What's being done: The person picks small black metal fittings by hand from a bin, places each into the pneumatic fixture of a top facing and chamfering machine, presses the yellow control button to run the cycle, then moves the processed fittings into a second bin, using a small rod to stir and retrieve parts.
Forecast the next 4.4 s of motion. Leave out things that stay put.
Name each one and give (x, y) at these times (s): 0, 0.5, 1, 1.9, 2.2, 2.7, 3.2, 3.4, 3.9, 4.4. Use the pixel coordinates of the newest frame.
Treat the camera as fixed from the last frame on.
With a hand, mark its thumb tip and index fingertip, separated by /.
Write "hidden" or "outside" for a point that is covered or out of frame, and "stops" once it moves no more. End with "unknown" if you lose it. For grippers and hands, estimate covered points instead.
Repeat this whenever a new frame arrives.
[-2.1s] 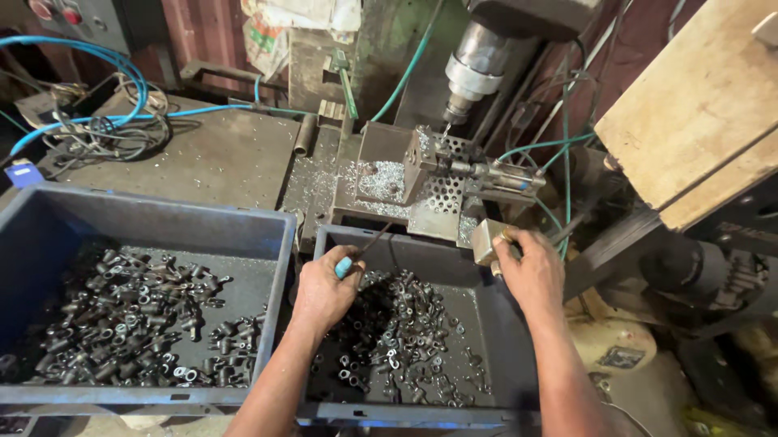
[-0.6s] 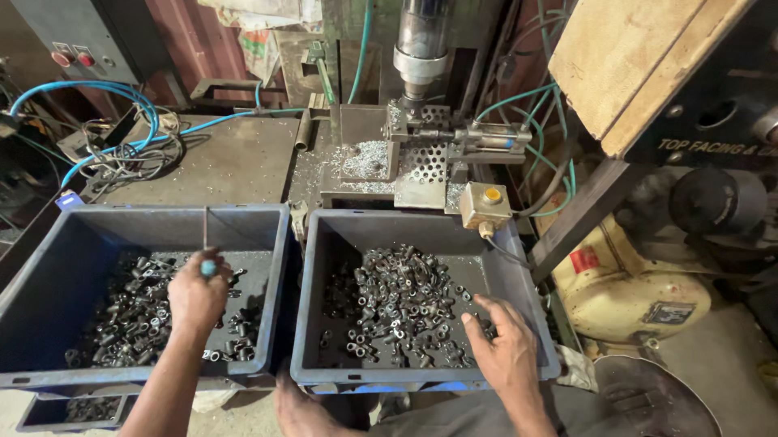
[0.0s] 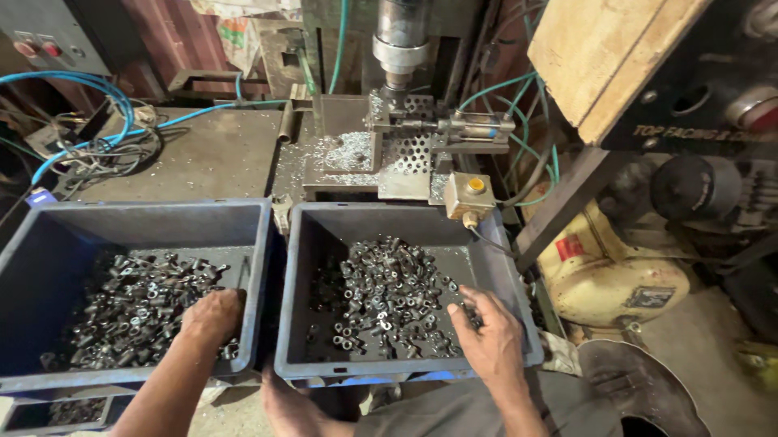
thin metal rod with light blue handle: (239, 286) (239, 284) (213, 292) (227, 263) (424, 262) (439, 257) (370, 125) (391, 127) (392, 130) (339, 209)
small black metal fitting: hidden hidden hidden (266, 271) (462, 301) (480, 295) (474, 296) (463, 291) stops
left hand: (231, 304)/(233, 309) (230, 308)/(230, 311) (214, 305)/(219, 314) (269, 284)/(251, 279) (457, 300)/(438, 296) (447, 284)/(437, 251) (366, 134)/(367, 128) (377, 124)/(374, 131) (376, 134)/(375, 134) (338, 222)/(336, 209)
right hand: (454, 308)/(464, 288) (473, 308)/(482, 272) (459, 309)/(462, 302) (448, 314)/(457, 291) (447, 321)/(457, 289) (464, 302)/(470, 286) (455, 305)/(462, 289) (453, 305)/(458, 291) (453, 308)/(452, 300) (455, 304)/(454, 296)

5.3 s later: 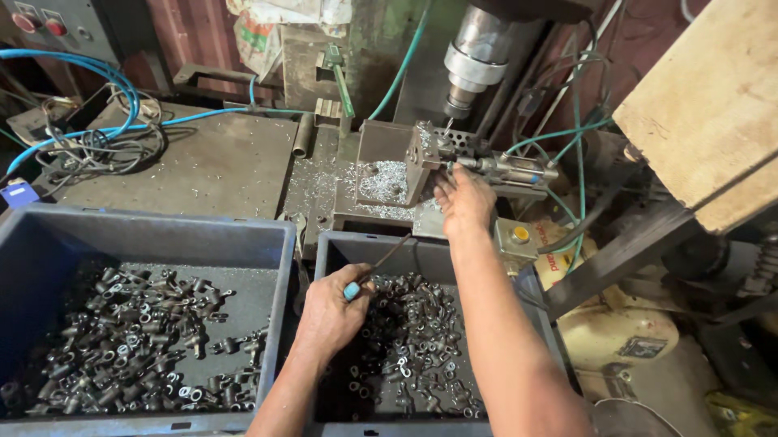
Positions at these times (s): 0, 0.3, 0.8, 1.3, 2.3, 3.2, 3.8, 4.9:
thin metal rod with light blue handle: (374, 267) (375, 266) (373, 261) (361, 255) (231, 311) (218, 276) (469, 331) (462, 335)
small black metal fitting: hidden hidden hidden hidden hidden (243, 307) (461, 359) (457, 353)
left hand: (370, 286)/(368, 267) (371, 285)/(367, 266) (368, 282)/(365, 263) (366, 274)/(357, 252) (221, 346)/(225, 345) (254, 312)/(234, 309) (450, 389)/(461, 368) (455, 365)/(457, 349)
right hand: (458, 167)/(457, 168) (455, 162)/(453, 165) (504, 229)/(514, 211) (491, 284)/(523, 239) (453, 368)/(463, 340) (454, 368)/(462, 340) (456, 370)/(448, 355) (458, 361)/(456, 347)

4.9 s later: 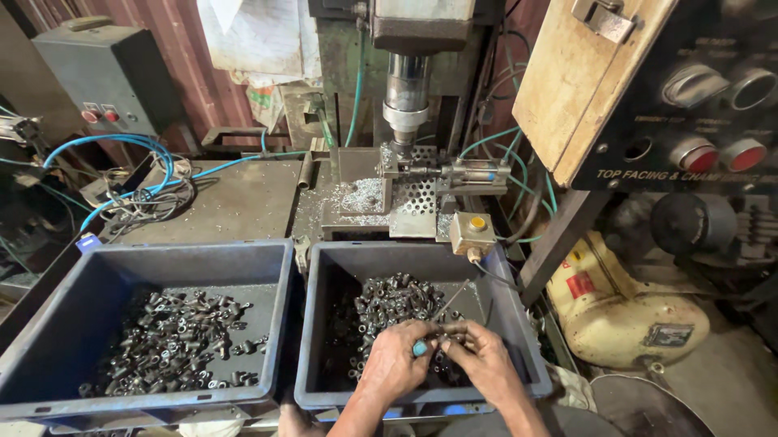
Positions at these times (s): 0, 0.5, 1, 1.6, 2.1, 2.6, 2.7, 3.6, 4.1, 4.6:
thin metal rod with light blue handle: (438, 318) (421, 305) (389, 286) (404, 177) (403, 175) (347, 260) (355, 283) stops
small black metal fitting: (440, 337) (497, 320) (499, 314) (498, 311) (498, 308) (500, 303) (494, 290) (419, 175) (406, 173) (406, 173)
left hand: (433, 344)/(435, 331) (424, 329)/(416, 305) (401, 287)/(393, 281) (384, 176)/(380, 180) (387, 182)/(390, 180) (357, 267)/(355, 255) (356, 289)/(354, 277) (356, 286)/(357, 275) stops
right hand: (446, 347)/(443, 334) (492, 328)/(493, 319) (503, 328)/(503, 322) (500, 330)/(499, 322) (505, 325)/(504, 317) (513, 311)/(511, 305) (509, 299)/(507, 292) (436, 172)/(439, 173) (477, 228)/(486, 212) (450, 246)/(477, 198)

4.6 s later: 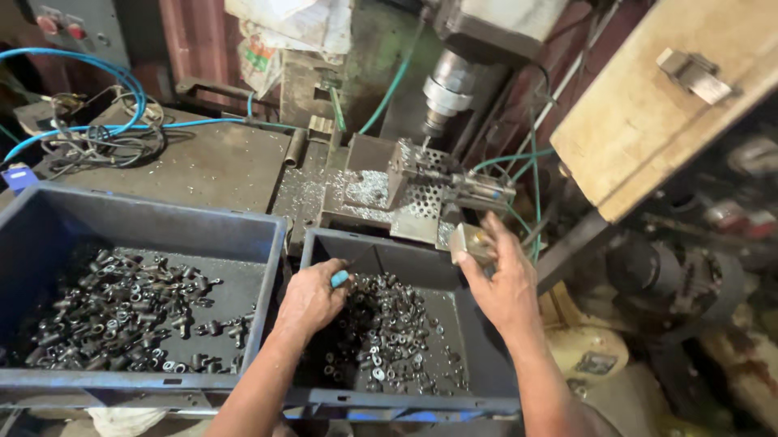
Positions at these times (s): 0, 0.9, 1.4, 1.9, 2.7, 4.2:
thin metal rod with light blue handle: (349, 272) (222, 259) (214, 299) (204, 294) (421, 316) (408, 319)
small black metal fitting: hidden hidden hidden hidden (436, 349) (487, 331)
left hand: (350, 277)/(344, 265) (221, 296)/(220, 289) (202, 321)/(201, 330) (195, 326)/(193, 333) (437, 355)/(433, 337) (415, 354)/(403, 317)
right hand: (459, 256)/(493, 214) (425, 364)/(435, 340) (435, 355)/(441, 335) (432, 359)/(442, 339) (437, 372)/(437, 334) (484, 348)/(492, 334)

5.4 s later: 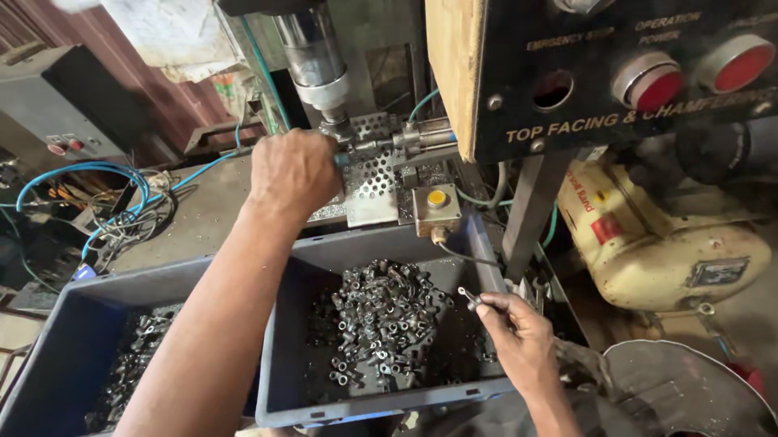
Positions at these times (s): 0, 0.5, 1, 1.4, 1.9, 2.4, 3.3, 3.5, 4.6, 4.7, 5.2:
thin metal rod with light blue handle: (338, 159) (312, 160) (331, 305) (348, 316) (359, 317) (357, 314) (360, 301) (354, 303) (342, 352) stops
small black metal fitting: (470, 299) (473, 297) (470, 289) (370, 197) (376, 148) (365, 147) (347, 149) stops
left hand: (321, 164)/(320, 165) (318, 169)/(314, 161) (330, 308)/(333, 293) (341, 320)/(346, 297) (351, 326)/(352, 309) (349, 321)/(350, 305) (352, 310)/(351, 299) (351, 306)/(349, 291) (344, 360)/(337, 335) (340, 362)/(335, 341) (341, 357)/(337, 326)
right hand: (481, 310)/(483, 298) (485, 308)/(486, 295) (492, 293)/(493, 281) (397, 194)/(397, 191) (398, 145)/(404, 148) (382, 146)/(385, 144) (466, 281)/(476, 249) (482, 370)/(484, 339) outside outside outside

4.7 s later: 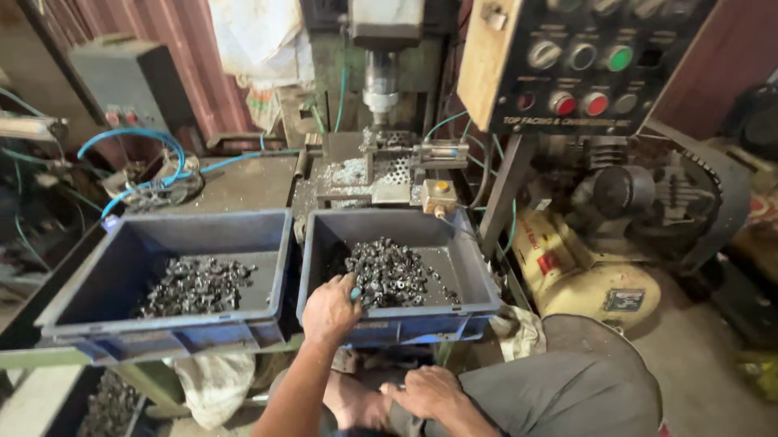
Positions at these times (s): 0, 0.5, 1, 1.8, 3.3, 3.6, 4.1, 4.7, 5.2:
thin metal rod with light blue handle: (355, 293) (353, 292) (364, 293) (374, 295) (236, 258) (285, 244) (374, 272) (365, 178) (366, 152)
small black metal fitting: hidden hidden hidden hidden (254, 274) (321, 253) (399, 265) (423, 278) (418, 275)
left hand: (355, 299)/(352, 284) (355, 298)/(354, 274) (359, 301)/(357, 286) (365, 299)/(366, 286) (256, 276)/(245, 279) (313, 253)/(309, 248) (391, 263)/(395, 253) (372, 182)/(369, 173) (363, 160)/(362, 157)
right hand: (384, 391)/(418, 396) (377, 427)/(401, 420) outside (415, 273)/(407, 259) (409, 277)/(411, 260) (386, 287)/(384, 259) (402, 278)/(404, 259) (422, 271)/(417, 273) (420, 278)/(416, 273)

